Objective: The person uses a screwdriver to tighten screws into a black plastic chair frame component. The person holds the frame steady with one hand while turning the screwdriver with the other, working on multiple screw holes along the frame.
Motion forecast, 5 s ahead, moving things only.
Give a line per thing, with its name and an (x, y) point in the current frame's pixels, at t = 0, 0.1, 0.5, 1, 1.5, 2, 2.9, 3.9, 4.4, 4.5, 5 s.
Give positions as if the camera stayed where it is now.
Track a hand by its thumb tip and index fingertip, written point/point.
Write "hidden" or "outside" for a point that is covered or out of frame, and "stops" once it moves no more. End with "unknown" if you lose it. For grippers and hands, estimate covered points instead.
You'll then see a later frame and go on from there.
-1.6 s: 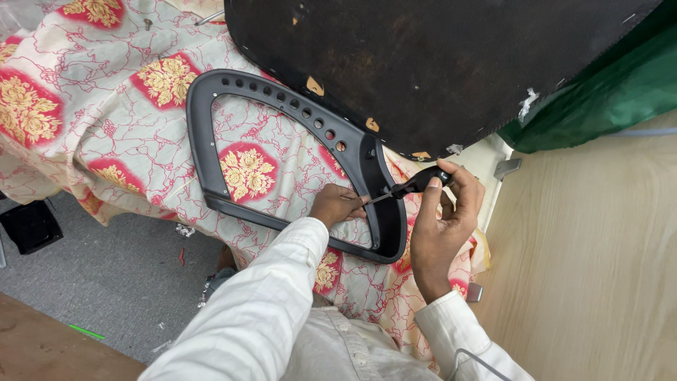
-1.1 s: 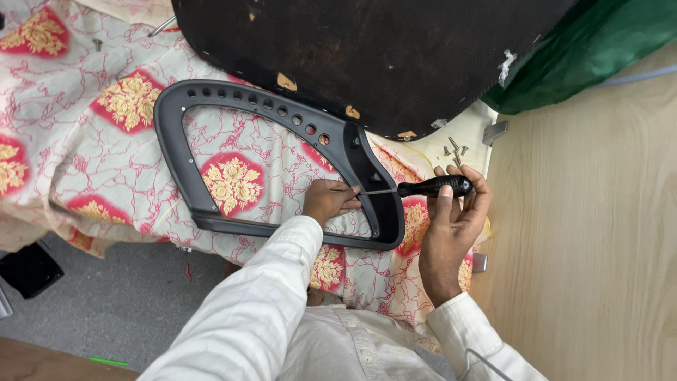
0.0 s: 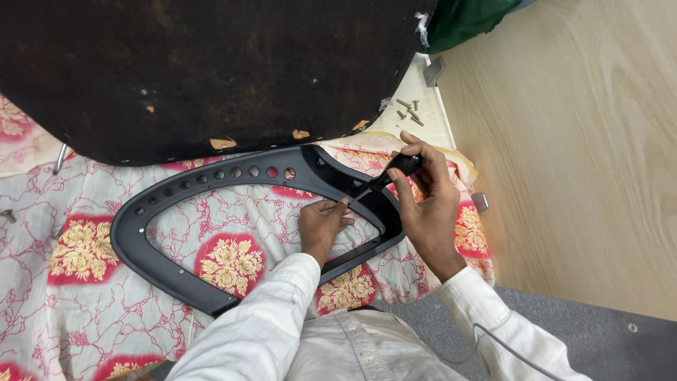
black-handled screwdriver: (383, 180) (383, 180) (406, 179) (398, 178) (422, 189) (414, 196) (413, 198) (412, 200) (404, 194) (403, 193) (394, 198)
right hand: (393, 173)/(406, 151) (393, 173)/(407, 151) (421, 170)/(435, 148) (405, 173)/(413, 152) (442, 180)/(461, 158) (432, 192)/(452, 172) (430, 195)/(450, 178) (427, 198)/(446, 182) (412, 197)/(427, 166) (409, 195)/(428, 162) (389, 195)/(408, 173)

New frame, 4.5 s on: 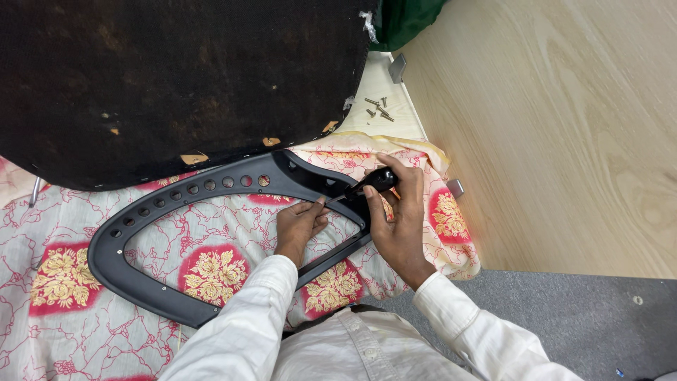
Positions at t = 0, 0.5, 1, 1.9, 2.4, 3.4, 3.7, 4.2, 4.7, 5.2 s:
black-handled screwdriver: (361, 187) (351, 194) (343, 180) (348, 178) (339, 179) (330, 188) (322, 189) (359, 182) (372, 184) (373, 185)
right hand: (368, 189)/(381, 154) (346, 192)/(362, 168) (353, 181)/(373, 145) (368, 167)/(372, 146) (337, 177)/(349, 158) (322, 187)/(329, 176) (325, 194)/(323, 176) (381, 166)/(392, 154) (407, 172)/(414, 163) (410, 173)/(415, 162)

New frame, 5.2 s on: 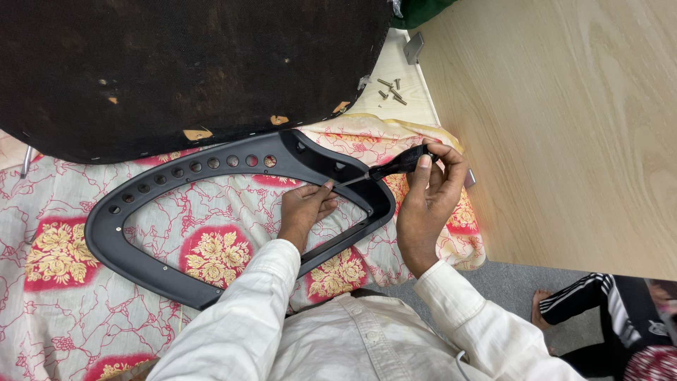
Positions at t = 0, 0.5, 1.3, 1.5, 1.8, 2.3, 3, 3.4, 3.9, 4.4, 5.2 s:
black-handled screwdriver: (385, 169) (381, 171) (369, 162) (369, 167) (353, 168) (355, 169) (351, 167) (350, 163) (353, 163) (353, 160) (355, 155)
right hand: (425, 159)/(431, 148) (402, 149)/(423, 150) (389, 154)/(401, 135) (387, 148)/(401, 139) (369, 163)/(368, 140) (369, 156)/(373, 138) (356, 150)/(366, 142) (368, 150)/(369, 131) (374, 151)/(372, 134) (375, 142)/(370, 124) (372, 138)/(380, 116)

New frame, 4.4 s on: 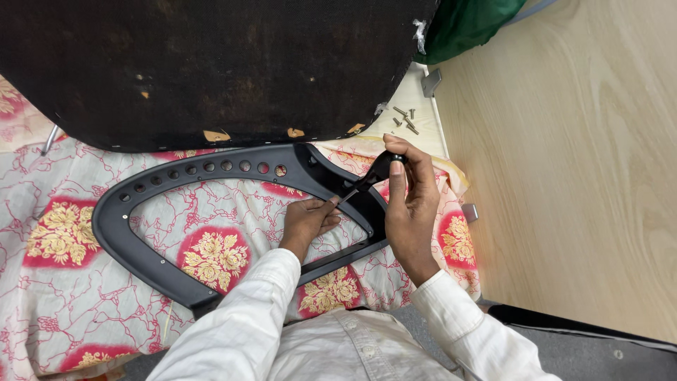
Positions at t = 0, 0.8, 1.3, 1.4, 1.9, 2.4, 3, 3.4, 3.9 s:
black-handled screwdriver: (370, 179) (371, 174) (390, 182) (394, 184) (397, 196) (394, 196) (377, 186) (391, 187) (400, 186)
right hand: (393, 164)/(389, 147) (389, 160)/(398, 140) (418, 171)/(430, 154) (429, 176)/(440, 158) (423, 186)/(443, 183) (419, 186)/(438, 184) (391, 182)/(408, 157) (405, 181)/(431, 162) (419, 180)/(444, 161)

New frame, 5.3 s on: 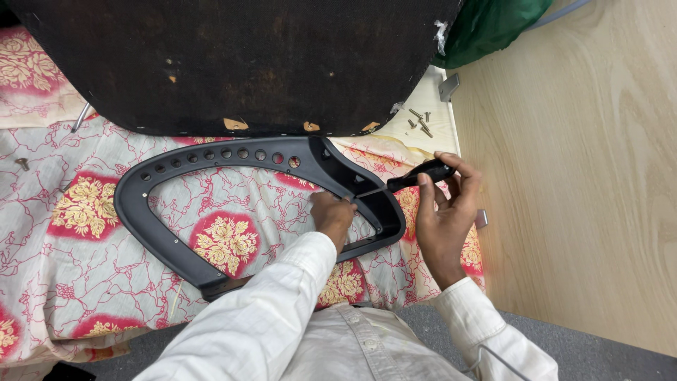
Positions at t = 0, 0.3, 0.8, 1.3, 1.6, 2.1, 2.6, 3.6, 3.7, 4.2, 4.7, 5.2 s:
black plastic chair armrest frame: (252, 155) (252, 157) (249, 158) (248, 158) (248, 158) (248, 158) (248, 158) (248, 158) (248, 158) (248, 158) (248, 158) (237, 154)
black-handled screwdriver: (404, 181) (405, 182) (405, 180) (402, 195) (376, 197) (314, 231) (314, 231) (314, 231) (314, 231) (303, 231) (307, 186) (302, 202)
left hand: (345, 199)/(331, 199) (351, 200)/(348, 201) (345, 197)/(345, 201) (328, 176)/(325, 186) (333, 166)/(328, 170) (367, 170)/(366, 174) (361, 160)/(366, 177) (301, 197)/(290, 188) (306, 217)/(293, 205) (284, 238)/(280, 224) (198, 197)/(192, 189) (131, 204)/(110, 213)
right hand: (421, 178)/(445, 159) (419, 178)/(441, 159) (425, 173)/(448, 153) (441, 186)/(455, 176) (391, 193)/(400, 189) (368, 179)/(371, 163) (394, 163)/(390, 164) (363, 186)/(367, 174) (340, 219)/(341, 199) (325, 245)/(335, 226) (338, 178)/(342, 172) (333, 194)/(335, 198)

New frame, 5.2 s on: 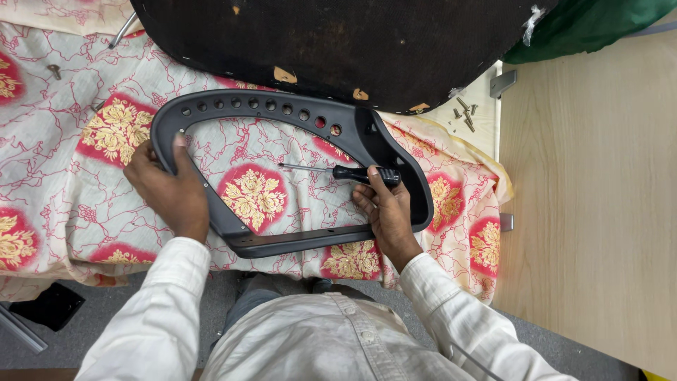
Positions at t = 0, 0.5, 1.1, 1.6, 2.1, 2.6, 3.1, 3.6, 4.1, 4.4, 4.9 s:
black plastic chair armrest frame: (279, 108) (266, 99) (274, 100) (279, 99) (280, 97) (282, 99) (281, 97) (282, 98) (293, 101) (278, 97) (261, 94)
black-handled screwdriver: (345, 173) (341, 150) (258, 127) (230, 118) (208, 116) (205, 117) (188, 117) (167, 126) (166, 143) (162, 120) (145, 102)
left hand: (172, 136)/(149, 140) (141, 115)/(175, 132) (162, 120)/(176, 117) (166, 119)/(177, 116) (166, 119)/(176, 116) (168, 121)/(178, 118) (167, 119)/(179, 116) (168, 120)/(179, 117) (163, 117)/(178, 115) stops
right hand: (373, 171)/(372, 176) (374, 151)/(374, 140) (296, 126)/(311, 104) (274, 125)/(291, 103) (261, 126)/(275, 106) (257, 127)/(271, 107) (246, 134)/(255, 110) (199, 127)/(232, 122) (197, 157)/(224, 150) (195, 130)/(221, 122) (187, 118)/(193, 96)

